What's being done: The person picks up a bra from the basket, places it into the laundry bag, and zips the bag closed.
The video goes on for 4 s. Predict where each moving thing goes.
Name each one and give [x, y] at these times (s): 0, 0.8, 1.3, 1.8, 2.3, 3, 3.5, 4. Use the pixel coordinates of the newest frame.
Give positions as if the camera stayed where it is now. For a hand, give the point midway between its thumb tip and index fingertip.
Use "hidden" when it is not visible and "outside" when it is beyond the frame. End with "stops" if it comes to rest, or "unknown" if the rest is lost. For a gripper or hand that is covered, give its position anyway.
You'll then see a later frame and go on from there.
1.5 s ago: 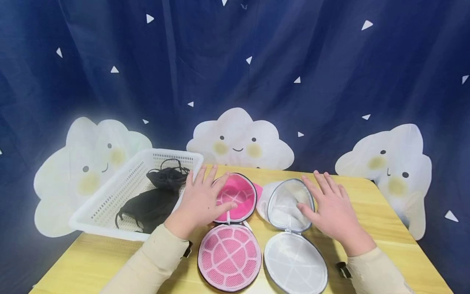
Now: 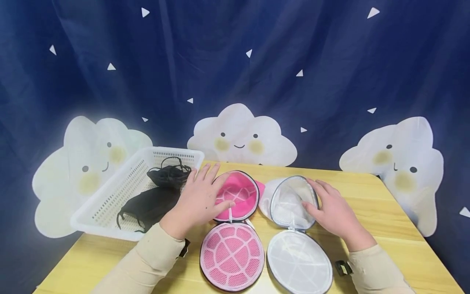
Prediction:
left hand: [229, 189] [228, 189] [211, 181] [206, 170] [196, 158] [177, 164] [176, 175] [173, 185]
right hand: [305, 192] [310, 195] [312, 204] [310, 206] [308, 200] stops

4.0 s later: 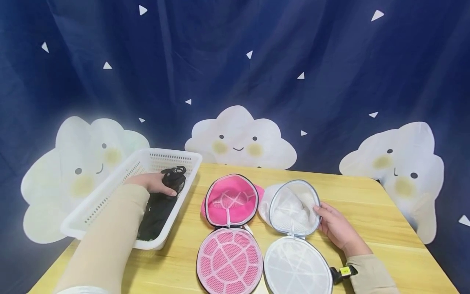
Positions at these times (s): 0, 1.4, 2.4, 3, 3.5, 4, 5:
black bra: [173, 179] [169, 166] [174, 173] [173, 178] [172, 178] [172, 179] [182, 164]
left hand: [170, 188] [162, 171] [169, 166] [174, 163] [171, 161] [176, 169] [181, 150]

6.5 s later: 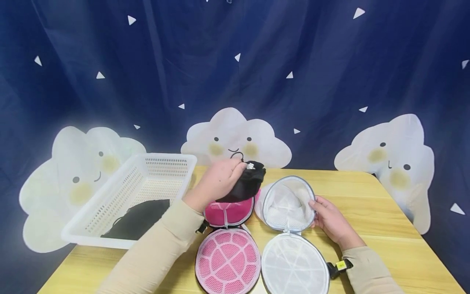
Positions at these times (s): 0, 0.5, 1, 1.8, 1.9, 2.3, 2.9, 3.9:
black bra: [243, 182] [267, 195] [282, 201] [292, 199] [292, 199] [290, 199] [291, 194] [293, 204]
left hand: [241, 170] [263, 181] [279, 185] [292, 192] [292, 193] [291, 200] [300, 205] [304, 205]

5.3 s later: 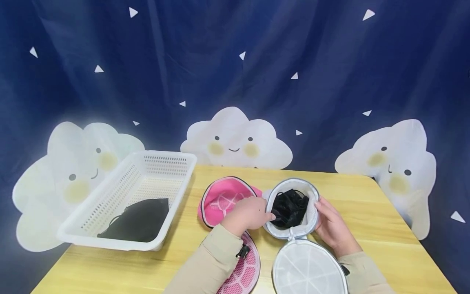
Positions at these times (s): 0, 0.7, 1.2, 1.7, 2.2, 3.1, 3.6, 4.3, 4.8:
left hand: [268, 218] [267, 213] [264, 211] [263, 198] [263, 193] [262, 228] [265, 238] [267, 228] [270, 217]
right hand: [312, 200] [311, 201] [313, 201] [321, 199] [317, 204] [317, 238] [317, 247] [318, 239] [321, 229]

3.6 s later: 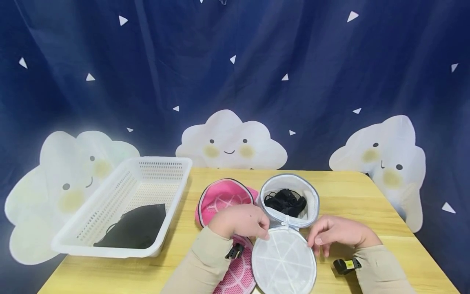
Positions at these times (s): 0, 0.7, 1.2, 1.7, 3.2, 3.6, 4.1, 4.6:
white mesh laundry bag: [287, 213] [288, 212] [290, 212] [290, 210] [288, 201] [287, 204] stops
left hand: [262, 239] [263, 228] [266, 217] [270, 208] [271, 189] [269, 194] stops
right hand: [314, 245] [314, 237] [317, 227] [316, 221] [313, 196] [314, 193] [314, 198] [308, 198]

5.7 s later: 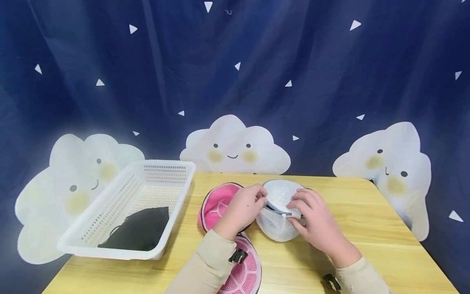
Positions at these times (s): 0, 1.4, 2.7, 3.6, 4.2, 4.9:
white mesh laundry bag: [283, 211] [285, 214] [287, 217] stops
left hand: [266, 198] [283, 223] [277, 214] [281, 220] stops
right hand: [288, 215] [288, 215] [295, 215] [302, 209] [291, 214] [285, 219]

